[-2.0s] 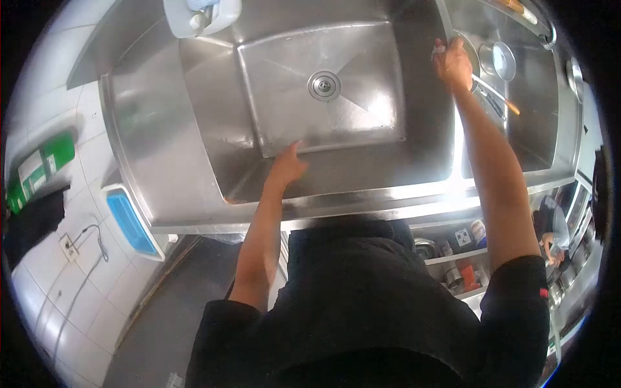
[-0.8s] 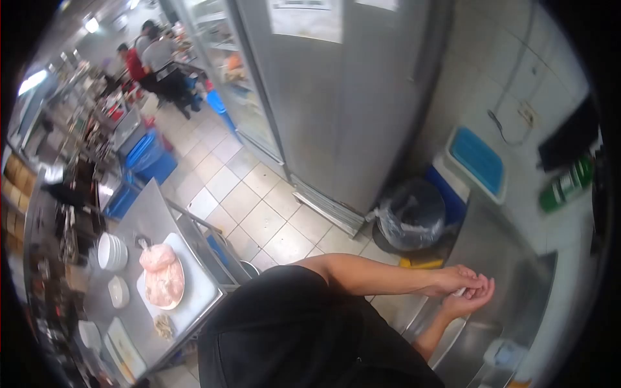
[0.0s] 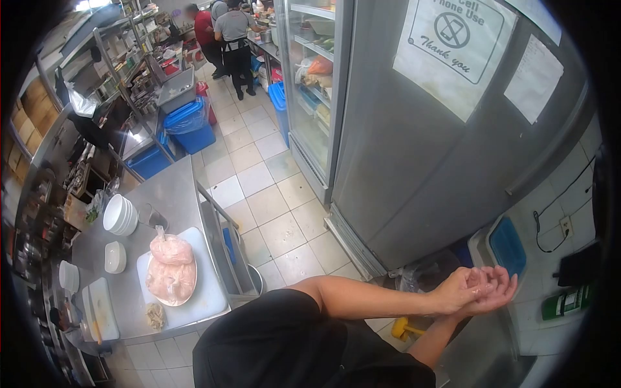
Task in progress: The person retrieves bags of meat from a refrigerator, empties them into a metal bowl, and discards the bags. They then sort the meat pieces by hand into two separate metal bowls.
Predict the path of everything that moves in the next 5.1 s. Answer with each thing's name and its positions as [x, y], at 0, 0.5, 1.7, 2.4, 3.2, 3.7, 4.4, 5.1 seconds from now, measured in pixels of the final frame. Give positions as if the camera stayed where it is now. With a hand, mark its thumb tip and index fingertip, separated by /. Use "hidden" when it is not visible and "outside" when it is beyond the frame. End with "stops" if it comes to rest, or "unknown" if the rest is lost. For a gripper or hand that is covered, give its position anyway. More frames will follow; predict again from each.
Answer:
left hand: [489, 287]/[476, 295] [499, 297]/[494, 299] [536, 180]/[534, 166] [530, 180]/[526, 174] [532, 184]/[527, 175] [532, 184]/[527, 174] [531, 189]/[524, 181] [532, 189]/[525, 182]
right hand: [488, 276]/[514, 273] [497, 270]/[523, 280] [550, 203]/[564, 188] [534, 153]/[549, 152] [533, 153]/[549, 159] [532, 152]/[551, 157] [527, 155]/[551, 160] [528, 155]/[551, 160]

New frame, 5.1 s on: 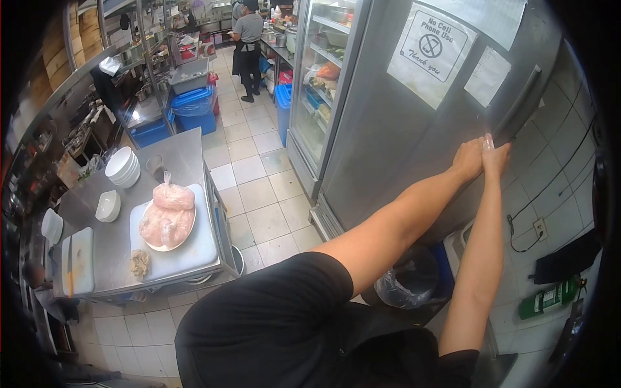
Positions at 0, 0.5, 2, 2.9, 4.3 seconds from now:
gray refrigerator door: [408, 138] [410, 134] [363, 87] [380, 83] [383, 83]
left hand: [487, 152]/[483, 149] [489, 150]/[483, 146] [339, 92]/[355, 105] [385, 119]/[371, 131] [383, 121]/[372, 128]
right hand: [486, 134]/[509, 141] [485, 133]/[509, 139] [385, 67]/[417, 41] [426, 115]/[447, 101] [422, 122]/[442, 110]

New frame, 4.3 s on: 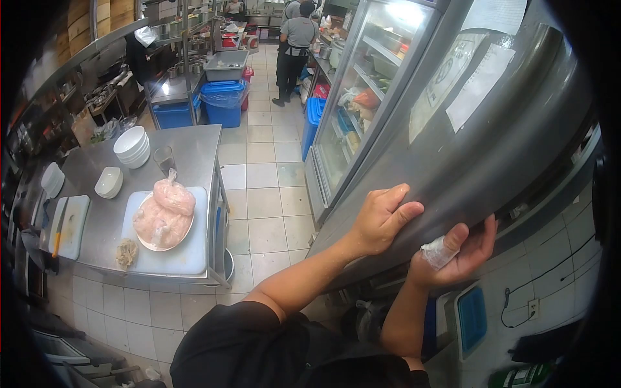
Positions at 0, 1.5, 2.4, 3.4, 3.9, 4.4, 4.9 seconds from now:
gray refrigerator door: [437, 160] [439, 157] [436, 155] [431, 153] stops
left hand: [421, 207]/[405, 205] [419, 204]/[404, 204] [418, 203]/[401, 201] [406, 191]/[398, 193] [404, 190]/[396, 192] [401, 191]/[399, 188] [401, 190]/[399, 188]
right hand: [466, 229]/[490, 216] [463, 226]/[485, 217] [460, 227]/[482, 215] [440, 223]/[464, 209] stops

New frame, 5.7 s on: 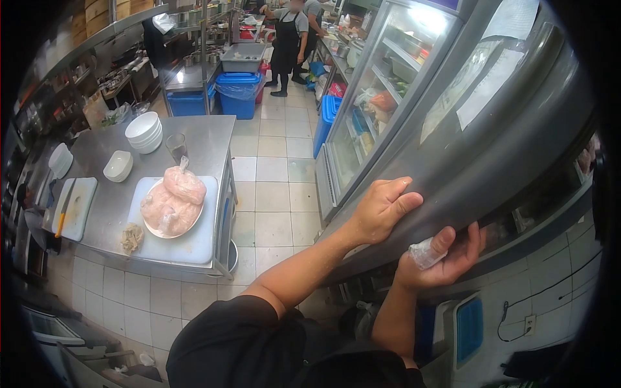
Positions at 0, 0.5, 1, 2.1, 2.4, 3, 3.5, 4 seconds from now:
gray refrigerator door: [443, 155] [443, 157] [372, 112] [364, 111] [364, 106] [367, 100] stops
small steel pot: hidden hidden hidden [491, 207] [491, 207] [490, 205] [483, 183] [483, 182]
left hand: [420, 197]/[416, 195] [423, 197]/[417, 197] [295, 129]/[307, 126] [254, 165]/[254, 167] [248, 179]/[247, 182] [299, 220]/[294, 233] [460, 157]/[459, 152] [478, 184]/[487, 168]
right hand: [452, 232]/[474, 221] [455, 232]/[477, 221] [382, 220]/[393, 204] [462, 228]/[471, 227] [488, 201]/[500, 203] [498, 199]/[506, 215] [487, 180]/[499, 195] [490, 211]/[494, 213]

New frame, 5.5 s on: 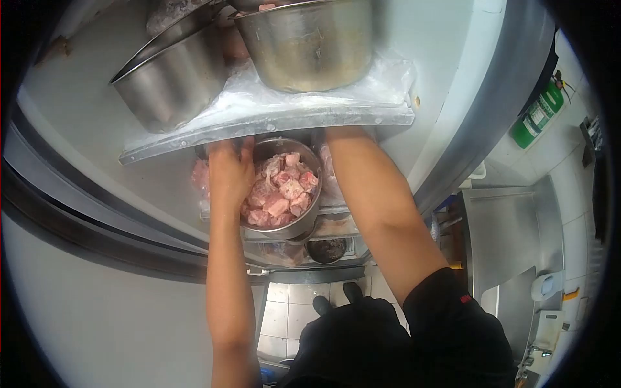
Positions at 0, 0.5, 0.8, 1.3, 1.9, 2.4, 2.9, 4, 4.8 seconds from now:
gray refrigerator door: [131, 315] [131, 315] [131, 315] [131, 315] [131, 315] [131, 315] [131, 315] [131, 315] [179, 305]
large plastic bag of red meat: hidden hidden hidden hidden [353, 172] [379, 230] [375, 271] outside outside
small plastic bag of pink meat: [200, 177] [200, 177] [200, 177] [200, 177] [200, 177] [200, 177] [200, 177] outside outside
small steel pot: hidden hidden hidden [252, 131] [261, 126] [302, 128] [290, 122] hidden hidden
left hand: [251, 137]/[234, 130] [245, 136]/[227, 128] [248, 131]/[223, 122] [248, 131]/[220, 114] [255, 111]/[232, 109] [293, 126]/[279, 109] [205, 178]/[202, 180] outside unknown
right hand: [306, 58]/[301, 58] [309, 76]/[302, 75] [304, 74]/[297, 74] [311, 81]/[302, 82] [371, 209]/[366, 197] [396, 275]/[390, 256] [383, 313]/[386, 316] outside outside

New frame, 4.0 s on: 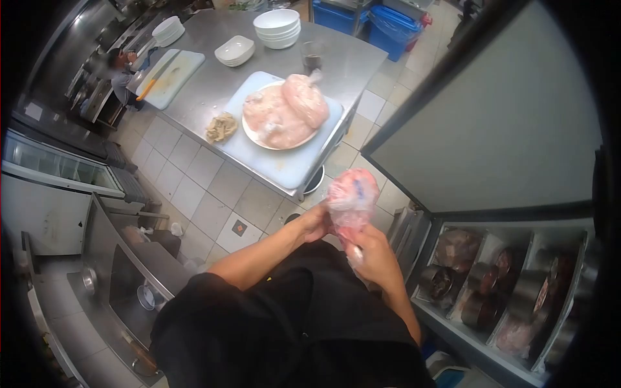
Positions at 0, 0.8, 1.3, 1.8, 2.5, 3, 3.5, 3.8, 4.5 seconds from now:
gray refrigerator door: [480, 131] [479, 149] [499, 180] [525, 281] [525, 281] hidden hidden hidden hidden
large plastic bag of red meat: [353, 199] [189, 103] [270, 134] [369, 352] outside outside outside outside hidden
small plastic bag of pink meat: [327, 221] [202, 120] [259, 165] [339, 331] outside stops
wide steel mixing bowl: hidden hidden hidden hidden hidden hidden hidden [231, 216] [259, 182]
left hand: [333, 197]/[353, 198] [177, 101]/[195, 93] [288, 112]/[302, 119] [349, 359]/[361, 358] outside outside [254, 378]/[256, 379] [232, 309]/[232, 311] [255, 241]/[259, 244]
right hand: [346, 246]/[345, 235] [399, 87]/[407, 88] [356, 206]/[363, 208] outside outside [268, 383]/[264, 382] [248, 365]/[245, 366] [246, 271]/[247, 267] [267, 184]/[265, 180]

